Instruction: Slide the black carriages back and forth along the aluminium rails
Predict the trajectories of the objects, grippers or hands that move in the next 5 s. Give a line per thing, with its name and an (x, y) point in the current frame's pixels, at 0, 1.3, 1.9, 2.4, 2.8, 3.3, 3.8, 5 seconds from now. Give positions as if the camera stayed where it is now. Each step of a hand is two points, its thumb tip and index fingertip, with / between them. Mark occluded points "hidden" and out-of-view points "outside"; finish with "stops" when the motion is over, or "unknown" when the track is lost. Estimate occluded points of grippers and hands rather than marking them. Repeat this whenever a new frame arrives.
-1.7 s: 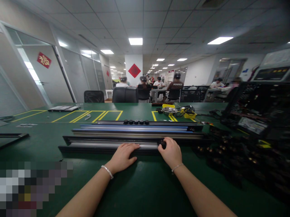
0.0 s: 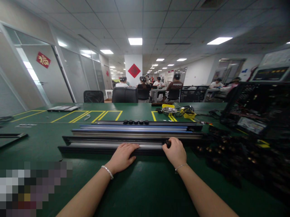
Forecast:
long aluminium rail: (147, 124) (147, 124) (147, 124) (147, 124) (147, 124) (147, 122) (150, 121) (132, 147)
short aluminium rail: (119, 148) (119, 148) (119, 148) (119, 148) (119, 148) (119, 148) (119, 148) (113, 153)
black carriage: (168, 143) (176, 143) (185, 142) hidden hidden hidden hidden hidden
black carriage: (146, 122) (146, 122) (146, 122) (146, 122) (146, 122) (146, 122) (145, 119) (133, 141)
black carriage: (141, 122) (141, 122) (141, 122) (141, 122) (141, 122) (141, 122) (140, 119) (124, 140)
black carriage: (136, 122) (136, 122) (136, 122) (136, 122) (136, 122) (136, 122) (135, 118) (115, 140)
black carriage: (131, 122) (131, 122) (131, 122) (131, 122) (131, 122) (131, 122) (130, 119) (107, 140)
black carriage: (126, 122) (126, 122) (126, 122) (126, 122) (126, 122) (126, 122) (124, 119) (98, 139)
right hand: (167, 144)/(168, 142) (174, 143)/(175, 142) (182, 142)/(183, 142) (186, 146)/(189, 146) (176, 130)/(174, 128) (156, 124)/(158, 127) (153, 122)/(157, 122) (145, 151)/(151, 150)

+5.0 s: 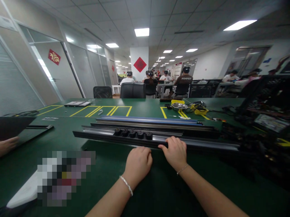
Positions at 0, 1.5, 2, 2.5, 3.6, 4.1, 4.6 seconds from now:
long aluminium rail: (150, 140) (140, 148) (142, 146) (142, 146) (146, 146) (144, 147) (141, 146)
short aluminium rail: (130, 145) (136, 134) stops
black carriage: (149, 136) (139, 143) (148, 143) stops
black carriage: (125, 133) (117, 140) (124, 142) stops
black carriage: (118, 132) (110, 140) (119, 142) stops
left hand: (150, 154)/(151, 154) (136, 146)/(136, 139) (142, 148)/(142, 140) (144, 146)/(142, 139) (144, 145)/(142, 141) (144, 145)/(142, 141) (142, 143)/(140, 140)
right hand: (160, 145)/(166, 144) (148, 152)/(153, 151) (212, 157)/(212, 160) (237, 152)/(232, 152) (234, 146)/(229, 144) (235, 147)/(229, 144) (223, 151)/(221, 144)

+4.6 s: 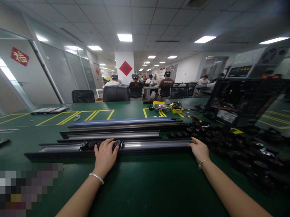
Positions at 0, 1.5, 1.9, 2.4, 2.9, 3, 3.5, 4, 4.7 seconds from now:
black carriage: (117, 144) (117, 144) (117, 144) (123, 144) (124, 145) (125, 145) (126, 145) (127, 145) (129, 144)
left hand: (117, 146)/(116, 143) (119, 147)/(117, 143) (120, 147)/(119, 143) (123, 149)/(122, 143) (123, 151)/(122, 145) (123, 152)/(122, 145) (124, 152)/(123, 145) (124, 152)/(123, 145) (126, 155)/(127, 145)
right hand: (191, 143)/(191, 137) (191, 144)/(189, 137) (190, 144)/(189, 136) (191, 143)/(189, 138) (187, 141)/(184, 136) (181, 141)/(177, 136) (168, 145)/(166, 139) (152, 151)/(151, 149) (153, 150)/(152, 150)

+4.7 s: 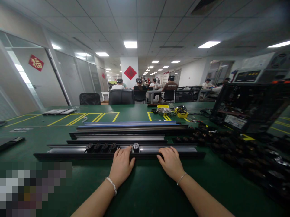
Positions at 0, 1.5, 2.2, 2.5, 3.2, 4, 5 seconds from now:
black carriage: (136, 147) (143, 148) (147, 148) (147, 148) (154, 148) (170, 146) (190, 146)
black carriage: (114, 147) (114, 147) (114, 147) (114, 147) (102, 149) (79, 149) (75, 148)
black carriage: (106, 148) (106, 148) (106, 148) (106, 148) (93, 150) (71, 149) (65, 149)
black carriage: (98, 148) (98, 148) (98, 148) (98, 148) (84, 150) (63, 150) (58, 149)
black carriage: (90, 148) (90, 148) (90, 148) (90, 148) (76, 150) (55, 150) (50, 149)
left hand: (133, 157)/(133, 147) (140, 160)/(141, 151) (142, 162)/(144, 151) (142, 161)/(143, 152) (122, 149)/(120, 152) (103, 146)/(100, 151) (99, 145)/(97, 151)
right hand: (159, 154)/(158, 154) (159, 156)/(159, 154) (154, 152)/(153, 146) (145, 149)/(147, 143) (153, 148)/(154, 144) (169, 147)/(170, 146) (188, 147)/(191, 144)

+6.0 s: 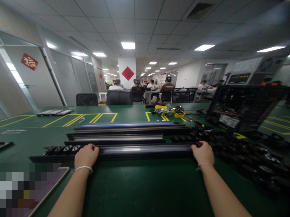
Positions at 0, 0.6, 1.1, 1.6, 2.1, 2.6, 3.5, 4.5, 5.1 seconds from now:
black carriage: (199, 145) (205, 145) (208, 148) hidden hidden hidden hidden hidden hidden
black carriage: (76, 148) (76, 148) (76, 148) (76, 148) hidden hidden (77, 148) (80, 147) (82, 148)
left hand: (96, 147)/(96, 150) (95, 147)/(94, 149) (94, 148)/(93, 149) (90, 148)/(90, 149) (88, 147)/(84, 144) (88, 147)/(87, 145) (79, 148)/(73, 145) (84, 146)/(78, 145) (87, 146)/(80, 144)
right hand: (194, 144)/(199, 142) (200, 144)/(205, 143) (205, 150)/(207, 146) (208, 152)/(209, 147) (182, 143)/(181, 136) (160, 152)/(158, 144) (160, 155)/(160, 153) stops

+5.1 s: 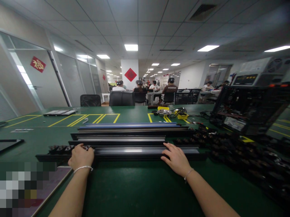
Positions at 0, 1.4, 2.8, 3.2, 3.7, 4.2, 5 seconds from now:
black carriage: (86, 148) (93, 148) (99, 147) (102, 147) (104, 147) stops
left hand: (91, 146)/(84, 144) (97, 146)/(91, 145) (102, 147)/(97, 145) (105, 146)/(100, 144) (107, 146)/(102, 144) (109, 147)/(103, 144) (111, 148)/(103, 150)

